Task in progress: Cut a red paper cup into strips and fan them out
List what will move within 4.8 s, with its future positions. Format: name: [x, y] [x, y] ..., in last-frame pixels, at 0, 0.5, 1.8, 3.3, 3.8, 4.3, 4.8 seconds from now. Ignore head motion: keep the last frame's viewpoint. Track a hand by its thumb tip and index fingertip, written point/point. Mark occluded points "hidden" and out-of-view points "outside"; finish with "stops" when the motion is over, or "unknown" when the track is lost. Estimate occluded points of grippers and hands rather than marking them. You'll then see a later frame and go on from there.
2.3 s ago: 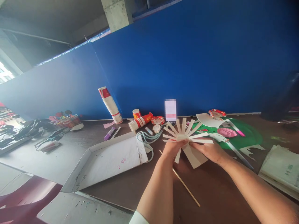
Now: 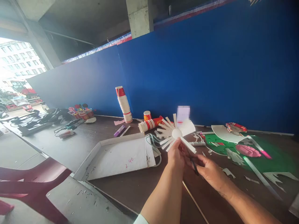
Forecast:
paper cup cut into strips: [177, 133] [176, 133] [178, 135] [185, 135] stops
black-handled scissors: [192, 162] [192, 163] [193, 163] [198, 158] [200, 156] stops
left hand: [179, 138]/[178, 139] [178, 138]/[179, 139] [181, 137]/[182, 142] [190, 140]/[195, 143] [192, 140]/[195, 145] unknown
right hand: [189, 163]/[185, 155] [190, 162]/[186, 154] [194, 160]/[188, 152] [192, 156]/[190, 147] [195, 153]/[189, 147] [195, 152]/[188, 145] [195, 154]/[189, 148]

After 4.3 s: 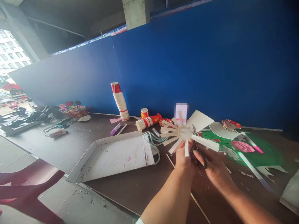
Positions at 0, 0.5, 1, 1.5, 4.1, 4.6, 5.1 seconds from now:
right hand: [194, 150]/[187, 143] [195, 152]/[188, 145] [195, 153]/[190, 153] [195, 153]/[190, 150] [195, 154]/[190, 155] stops

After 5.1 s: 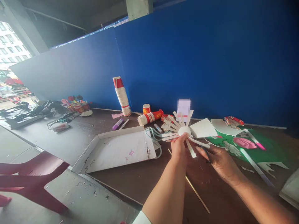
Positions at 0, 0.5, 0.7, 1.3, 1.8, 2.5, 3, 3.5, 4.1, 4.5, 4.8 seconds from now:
paper cup cut into strips: [186, 133] [186, 133] [186, 133] [184, 132] [183, 133] [184, 135] [186, 133] [188, 132] [201, 138] [208, 136] [207, 136]
black-handled scissors: [204, 152] [206, 152] [207, 152] [206, 152] [204, 153] [199, 152] [207, 153] [212, 163] stops
right hand: [198, 149]/[193, 148] [199, 148]/[203, 157] [199, 148]/[207, 159] [198, 149]/[203, 158] [198, 148]/[201, 158] [194, 150]/[195, 157] [205, 155]/[206, 152] [205, 150]/[203, 151] [207, 143]/[206, 144] [213, 141]/[212, 143] [210, 141]/[210, 143]

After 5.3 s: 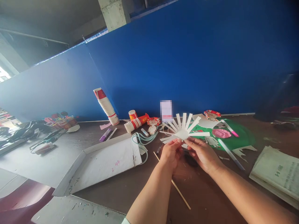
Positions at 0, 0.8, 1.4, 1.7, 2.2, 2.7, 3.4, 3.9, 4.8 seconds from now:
right hand: [185, 139]/[184, 140] [185, 139]/[185, 139] [185, 138]/[185, 140] [185, 139]/[185, 139] [185, 141]/[185, 140] [184, 142]/[183, 141] [181, 143]/[180, 141] [186, 141]/[185, 144] [186, 142]/[185, 147]

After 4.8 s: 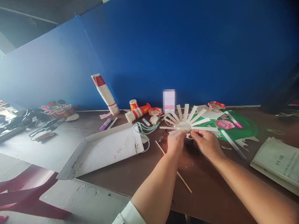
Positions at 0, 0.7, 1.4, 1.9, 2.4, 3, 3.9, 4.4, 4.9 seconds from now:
right hand: [191, 131]/[189, 137] [187, 130]/[185, 132] [190, 131]/[189, 134] [190, 128]/[191, 131] [187, 129]/[186, 132] [188, 130]/[187, 129] [186, 133]/[185, 133] stops

